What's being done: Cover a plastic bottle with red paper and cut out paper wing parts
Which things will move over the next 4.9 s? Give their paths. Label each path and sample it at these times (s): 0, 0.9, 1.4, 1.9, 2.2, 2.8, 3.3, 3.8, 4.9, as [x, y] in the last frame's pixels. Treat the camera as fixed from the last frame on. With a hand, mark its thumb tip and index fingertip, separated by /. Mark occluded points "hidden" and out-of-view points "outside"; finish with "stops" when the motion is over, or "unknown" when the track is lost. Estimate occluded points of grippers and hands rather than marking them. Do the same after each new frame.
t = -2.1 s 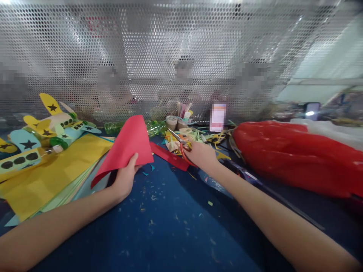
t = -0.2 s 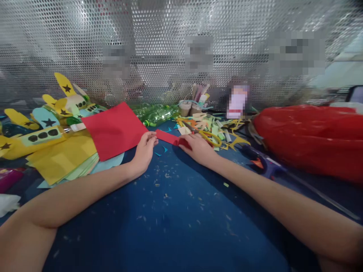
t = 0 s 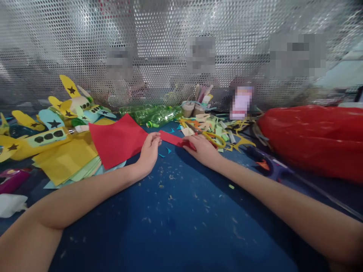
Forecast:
large red paper sheet: [117, 141] [117, 141] [117, 141] [117, 141] [117, 141] [119, 136] [136, 146] [177, 159] [177, 156]
red paper strip: [174, 141] [182, 137] [180, 148] [184, 132] [198, 125] stops
left hand: [158, 138]/[161, 136] [167, 138]/[161, 131] [163, 138]/[162, 139] [159, 136]/[160, 135] [160, 140]/[162, 137] [125, 166]/[131, 148] [156, 167]/[153, 158] [177, 194]/[185, 161] [150, 161]/[149, 152]
right hand: [184, 145]/[181, 141] [191, 134]/[188, 129] [187, 136]/[182, 148] [196, 134]/[188, 132] [194, 136]/[199, 127] [199, 135]/[200, 130] [190, 140]/[196, 132] [195, 129]/[195, 123] [210, 162]/[215, 158]

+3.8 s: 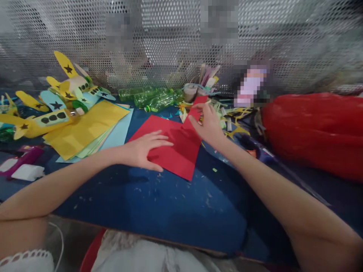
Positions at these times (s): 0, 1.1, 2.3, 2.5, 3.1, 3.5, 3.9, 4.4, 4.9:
left hand: [163, 173]/[174, 146] [145, 144]/[145, 137] [143, 147]/[147, 146] [143, 147]/[147, 146] [143, 148]/[147, 148] [139, 152]/[160, 153] [142, 154]/[159, 156] [150, 161]/[160, 155] [151, 162]/[159, 155]
right hand: [190, 116]/[191, 109] [200, 148]/[205, 144] [196, 146]/[199, 149] stops

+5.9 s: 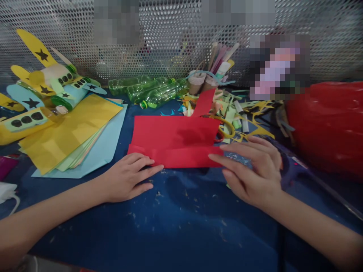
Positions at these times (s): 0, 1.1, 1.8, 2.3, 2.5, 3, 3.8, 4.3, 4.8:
left hand: [150, 183]/[162, 167] [154, 187]/[169, 168] [154, 186]/[169, 168] [153, 186]/[168, 168] [153, 186]/[168, 167] [153, 185]/[168, 168] [133, 162]/[133, 169] [124, 153]/[118, 168] [150, 182]/[163, 167]
right hand: [221, 167]/[207, 156] [183, 192]/[171, 169] [196, 178]/[185, 179] [223, 161]/[199, 167] [238, 154]/[203, 159] [192, 191]/[181, 179] [188, 190]/[176, 173] stops

